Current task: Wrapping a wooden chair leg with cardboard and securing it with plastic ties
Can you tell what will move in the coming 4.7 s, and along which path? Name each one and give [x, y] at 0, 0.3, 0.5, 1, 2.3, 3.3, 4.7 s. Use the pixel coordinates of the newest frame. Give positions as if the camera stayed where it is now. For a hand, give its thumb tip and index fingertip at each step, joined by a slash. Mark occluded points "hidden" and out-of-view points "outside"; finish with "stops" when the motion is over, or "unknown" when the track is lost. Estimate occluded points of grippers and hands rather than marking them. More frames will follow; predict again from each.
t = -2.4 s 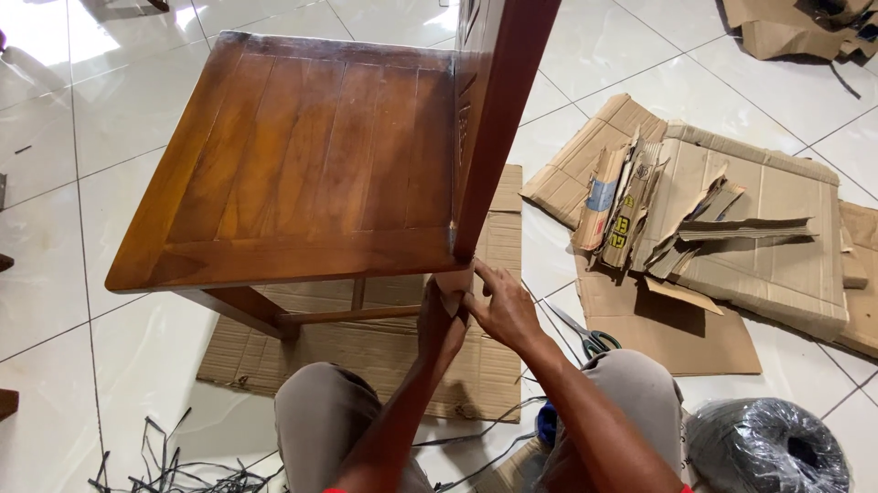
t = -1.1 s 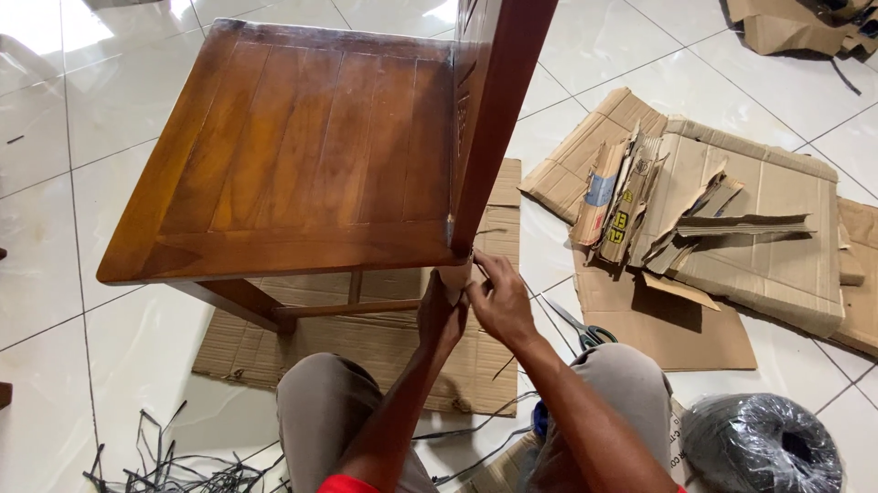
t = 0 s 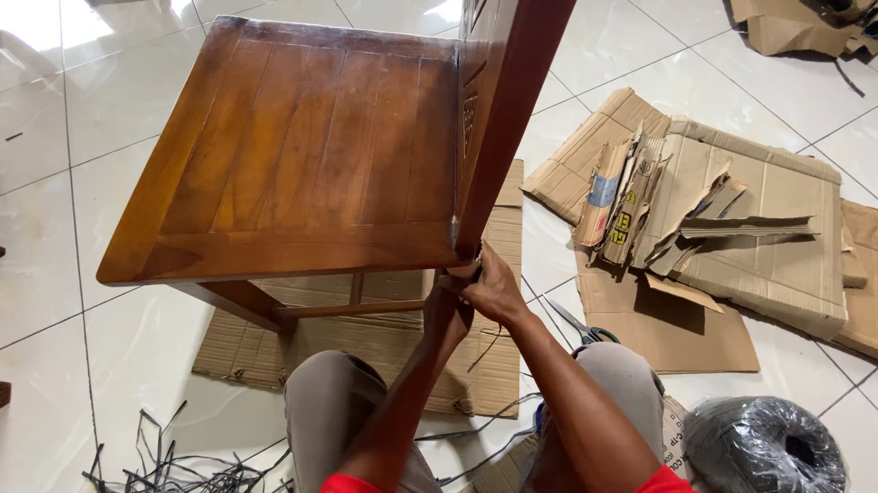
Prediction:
black plastic tie: [483, 351] [487, 351] [486, 351] [473, 280] [464, 284] [463, 294] [463, 284]
left hand: [477, 280]/[470, 273] [453, 270]/[453, 258] [441, 273]/[439, 253] [450, 285]/[446, 262] [458, 297]/[454, 295] [477, 316]/[477, 300] [463, 309]/[463, 300]
right hand: [446, 289]/[457, 261] [446, 282]/[459, 256] [442, 284]/[458, 260] [441, 285]/[456, 260] [468, 282]/[471, 275] [467, 329]/[461, 330] [462, 290]/[462, 296]

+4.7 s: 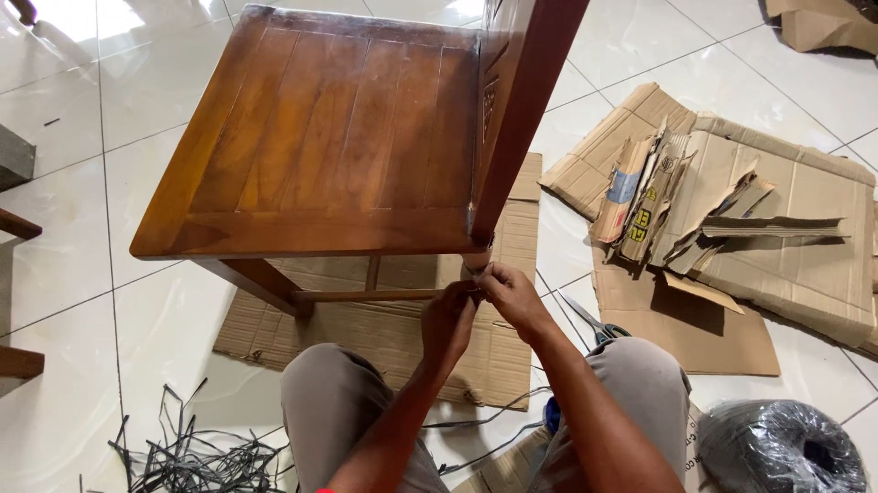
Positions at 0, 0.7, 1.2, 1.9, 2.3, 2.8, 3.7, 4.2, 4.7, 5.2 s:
left hand: [476, 299]/[476, 290] [476, 294]/[476, 290] [477, 289]/[472, 293] [444, 277]/[467, 282] [472, 281]/[475, 283] [467, 279]/[470, 280] [477, 294]/[476, 291] [460, 294]/[459, 292] [457, 296]/[457, 288] [466, 304]/[469, 299]
right hand: [475, 279]/[475, 286] [492, 296]/[482, 284] [494, 295]/[481, 284] [482, 283]/[483, 283] [482, 283]/[483, 284] [487, 281]/[490, 277] [488, 290]/[479, 284] [494, 284]/[490, 277] [499, 275]/[500, 271] [497, 261]/[502, 265]

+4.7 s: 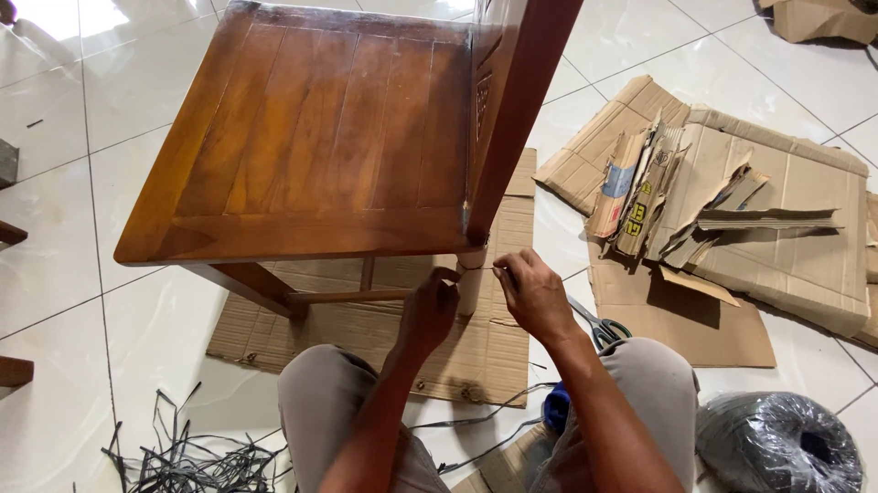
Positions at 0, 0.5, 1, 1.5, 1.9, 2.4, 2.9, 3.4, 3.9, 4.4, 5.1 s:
left hand: [455, 294]/[455, 286] [464, 302]/[467, 298] [471, 295]/[467, 305] [469, 301]/[472, 309] [465, 288]/[477, 286] [469, 279]/[475, 276] [469, 276]/[473, 276] [471, 280]/[473, 277] [469, 280]/[472, 275] [468, 282]/[472, 279] [453, 280]/[458, 277]
right hand: [498, 273]/[498, 268] [496, 259]/[500, 263] [493, 259]/[497, 259] [484, 283]/[477, 275] [477, 281]/[479, 277] [483, 281]/[480, 279] [485, 278]/[485, 276] [483, 279]/[479, 277] [480, 284]/[478, 280] [480, 284]/[477, 277] [495, 282]/[495, 277]

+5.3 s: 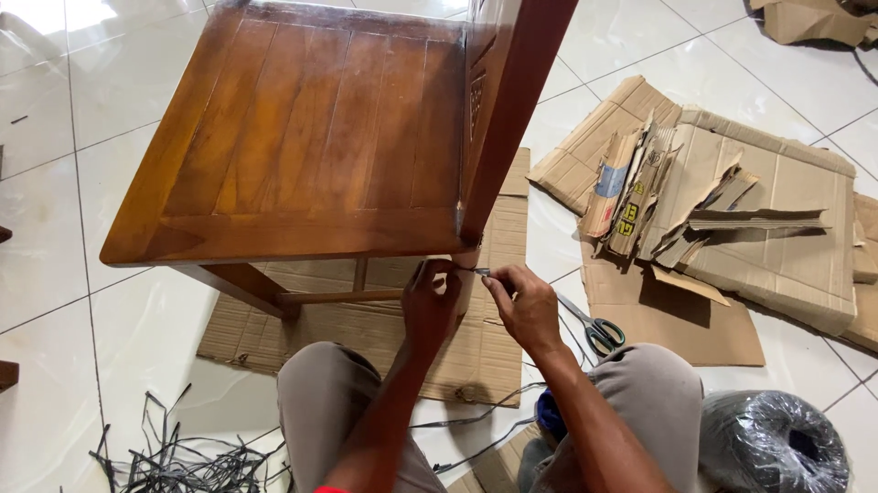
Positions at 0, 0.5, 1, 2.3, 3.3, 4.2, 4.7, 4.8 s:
black plastic tie: [479, 418] [479, 418] [479, 418] [479, 418] [351, 456] [327, 492] [300, 484] [297, 478]
left hand: [450, 278]/[456, 274] [458, 271]/[459, 272] [459, 275]/[453, 273] [338, 393]/[339, 386] [345, 453]/[336, 454] [336, 458]/[332, 448] [291, 463]/[275, 461] [280, 464]/[263, 466]
right hand: [489, 279]/[491, 279] [485, 294]/[490, 299] [494, 320]/[503, 323] [392, 394]/[395, 389] [359, 423]/[363, 414] [367, 441]/[368, 437] [363, 438]/[356, 436] [363, 440]/[358, 434]

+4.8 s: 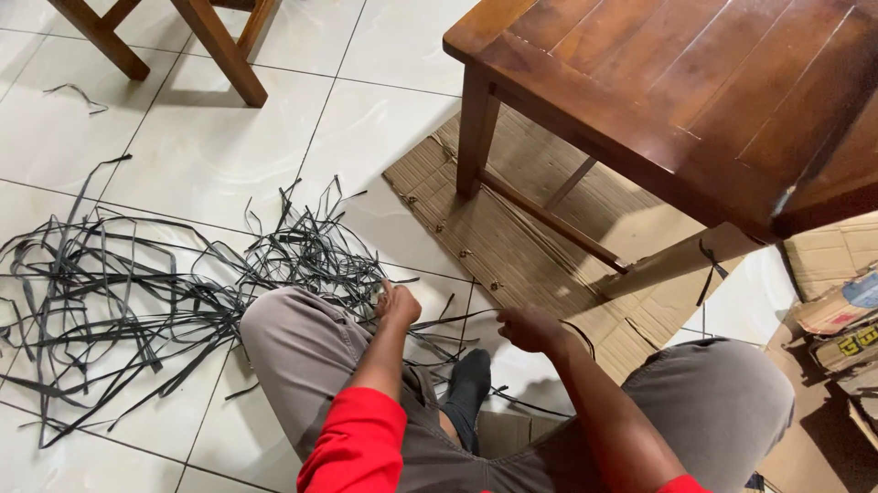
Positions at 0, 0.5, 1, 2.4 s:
black plastic tie: [476, 314] [481, 308] [522, 300] [771, 302]
left hand: [413, 303]/[398, 295] [420, 282]/[417, 278] [514, 305]/[522, 303] [654, 287]/[655, 280]
right hand: [501, 330]/[496, 324] [503, 327]/[501, 319] [529, 277]/[523, 276] [761, 325]/[758, 322]

